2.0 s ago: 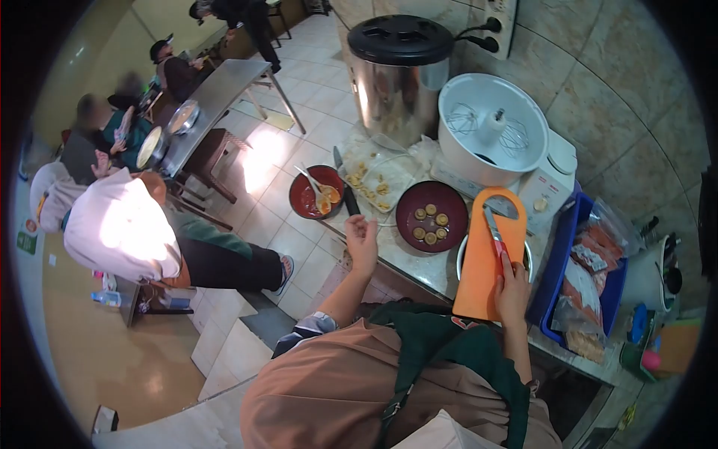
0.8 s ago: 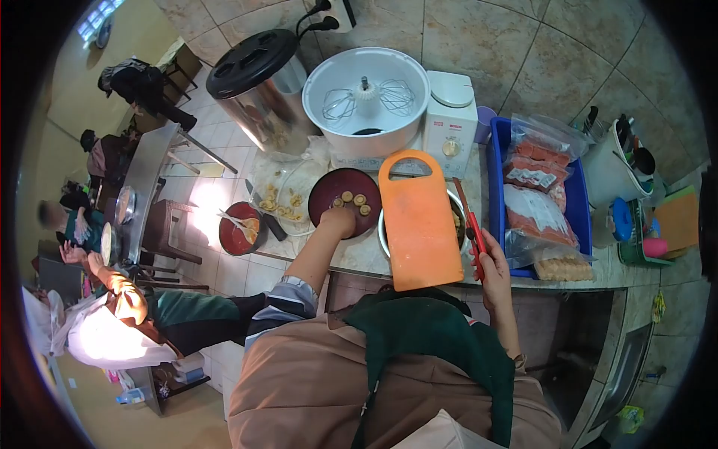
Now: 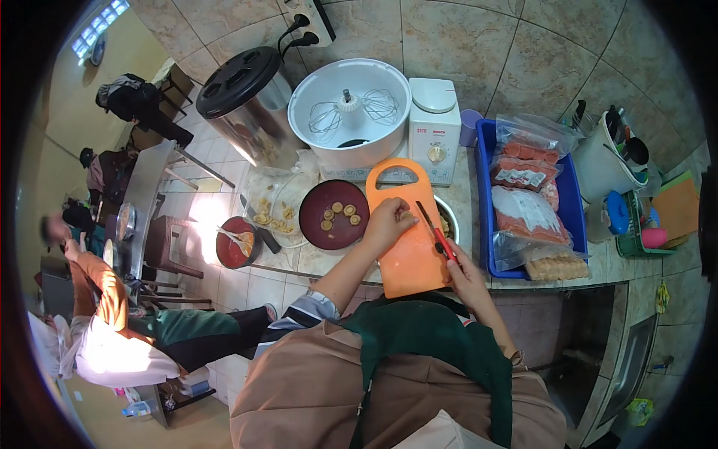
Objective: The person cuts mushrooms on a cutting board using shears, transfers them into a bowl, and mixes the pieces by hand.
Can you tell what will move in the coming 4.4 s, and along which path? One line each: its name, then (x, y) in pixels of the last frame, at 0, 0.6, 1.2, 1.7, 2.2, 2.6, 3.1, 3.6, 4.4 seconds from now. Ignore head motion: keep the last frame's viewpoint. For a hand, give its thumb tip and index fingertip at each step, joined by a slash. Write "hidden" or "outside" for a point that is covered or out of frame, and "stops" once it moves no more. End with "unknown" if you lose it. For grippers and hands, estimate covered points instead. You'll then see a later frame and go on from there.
red-handled cutter knife: (441, 239) (430, 247) (420, 233) (435, 254) (420, 236) (436, 255) (419, 235) (436, 255) (429, 248)
right hand: (449, 262)/(448, 241) (441, 274)/(441, 250) (430, 262)/(430, 237) (447, 283)/(446, 257) (434, 264)/(432, 240) (449, 283)/(447, 258) (434, 262)/(431, 239) (452, 280)/(447, 257) (444, 271)/(440, 248)

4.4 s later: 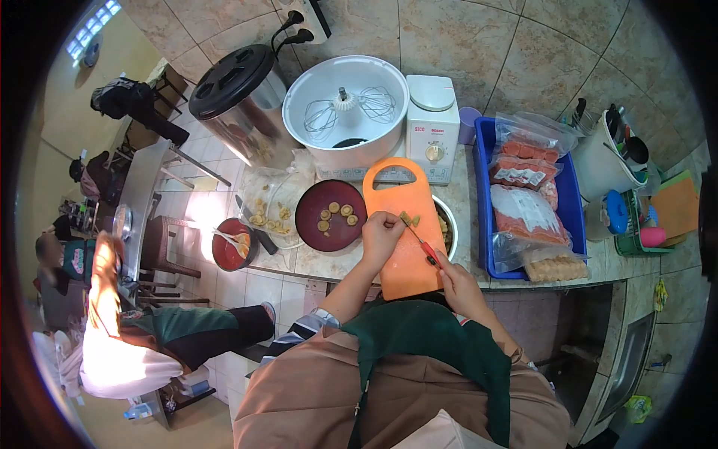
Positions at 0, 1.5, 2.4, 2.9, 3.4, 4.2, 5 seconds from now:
red-handled cutter knife: (427, 249) (490, 251) (440, 244) (434, 252) (431, 244) (425, 239) (424, 239)
small brown mushroom: (347, 210) hidden (408, 221) (414, 221) stops
left hand: (399, 222)/(395, 222) (375, 193)/(372, 188) (417, 229)/(409, 216) (415, 221)/(405, 221) (414, 222)/(406, 223) stops
right hand: (443, 273)/(438, 250) (502, 276)/(500, 253) (453, 269)/(451, 248) (447, 280)/(445, 254) (444, 273)/(441, 248) (439, 270)/(437, 244) (438, 267)/(436, 243)

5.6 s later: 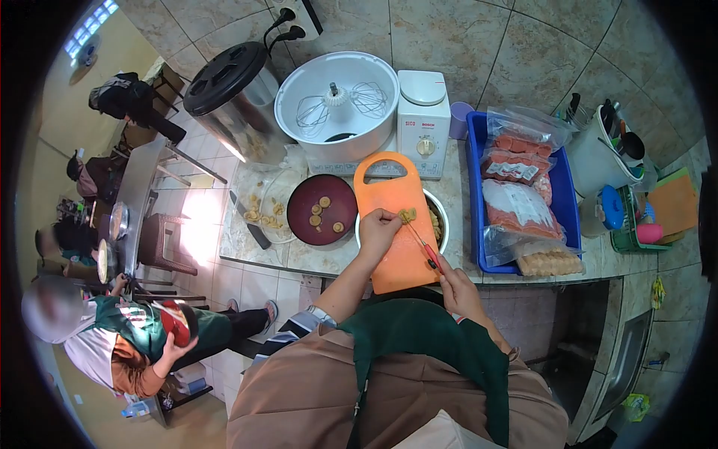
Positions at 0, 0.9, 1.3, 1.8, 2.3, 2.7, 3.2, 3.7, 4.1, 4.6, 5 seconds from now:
red-handled cutter knife: (430, 253) (439, 260) (483, 261) (494, 257) (497, 255) (529, 237) (568, 208) (567, 193) (561, 187) stops
left hand: (399, 219)/(396, 220) (405, 218)/(399, 211) (430, 214)/(430, 207) (439, 218)/(440, 218) (398, 182)/(400, 175) (337, 207)/(331, 201) (339, 230)/(318, 220) (328, 214)/(317, 211) (327, 223)/(316, 219) (338, 235)/(319, 227) (353, 206)/(339, 202)
right hand: (443, 280)/(441, 255) (455, 284)/(452, 260) (500, 285)/(495, 262) (508, 283)/(506, 260) (510, 282)/(508, 258) (544, 258)/(535, 236) (590, 226)/(572, 205) (591, 212)/(572, 192) (584, 207)/(566, 186) stops

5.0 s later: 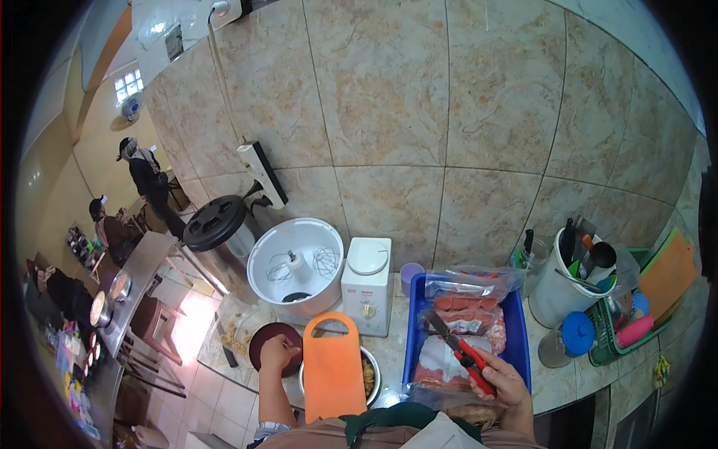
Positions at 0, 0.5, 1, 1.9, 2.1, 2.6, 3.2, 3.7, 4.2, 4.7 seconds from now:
red-handled cutter knife: (463, 351) (463, 355) (457, 357) (442, 365) (432, 367) (390, 389) (354, 386) (341, 383) (336, 374) (343, 393)
left hand: (298, 352)/(289, 348) (344, 370)/(338, 362) (338, 364)/(333, 356) (335, 358)/(333, 355) stops
right hand: (487, 369)/(472, 350) (483, 372)/(470, 352) (478, 377)/(466, 355) (468, 388)/(453, 364) (458, 391)/(444, 366) (418, 411)/(403, 384) (366, 414)/(366, 391) (348, 409)/(351, 388) (340, 400)/(343, 379) (348, 419)/(351, 398)

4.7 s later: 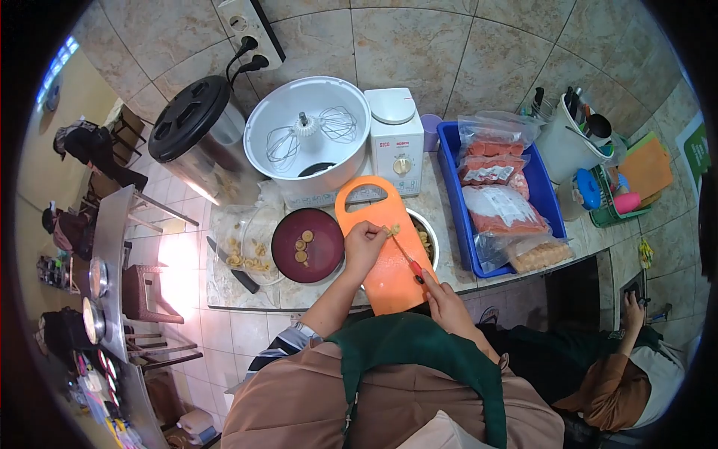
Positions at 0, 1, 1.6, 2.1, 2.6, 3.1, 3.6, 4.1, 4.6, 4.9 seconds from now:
red-handled cutter knife: (414, 267) (415, 269) (404, 257) (408, 261) (418, 270) (411, 263) (404, 257) (409, 266) (438, 282) (463, 281)
left hand: (384, 231)/(378, 234) (382, 234)/(377, 235) (383, 234)/(377, 234) (379, 232)/(375, 235) (375, 232)/(372, 234) (374, 231)/(370, 233) (382, 235)/(374, 235) (382, 237)/(378, 235) (396, 238)/(387, 225) (400, 236)/(395, 227)
right hand: (429, 296)/(426, 269) (431, 297)/(427, 272) (415, 285)/(410, 259) (415, 285)/(410, 261) (423, 294)/(418, 270) (416, 289)/(413, 263) (409, 277)/(402, 254) (423, 295)/(420, 271) (452, 310)/(448, 286) (485, 308)/(475, 281)

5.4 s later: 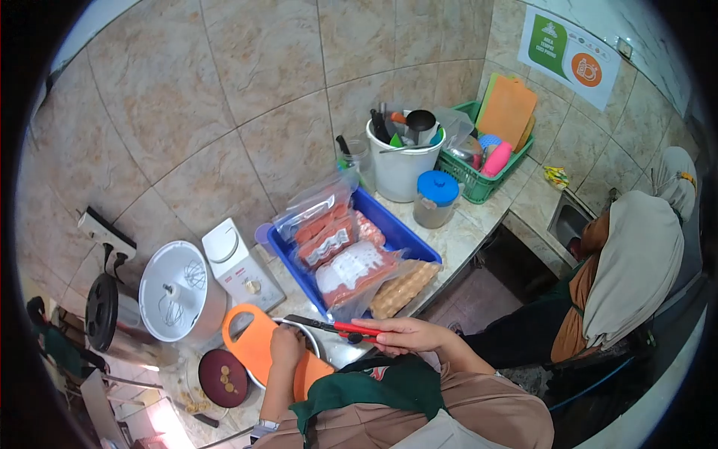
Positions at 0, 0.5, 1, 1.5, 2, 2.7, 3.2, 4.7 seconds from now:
red-handled cutter knife: (340, 328) (361, 292) (379, 280) (376, 285) (355, 294) (350, 296) (343, 314) (295, 355)
small brown mushroom: (229, 387) (229, 387) hidden hidden hidden hidden hidden (282, 338)
left hand: (300, 336)/(298, 333) (299, 333)/(295, 332) (302, 334)/(297, 328) (261, 336)/(257, 334) (215, 355)/(206, 358) (233, 369)/(226, 383) (233, 355)/(224, 353) (283, 341)/(281, 342)
right hand: (378, 339)/(354, 319) (403, 298)/(375, 283) (418, 286)/(388, 270) (414, 290)/(384, 275) (396, 296)/(366, 285) (393, 302)/(362, 290) (384, 322)/(358, 310) (319, 375)/(304, 356)

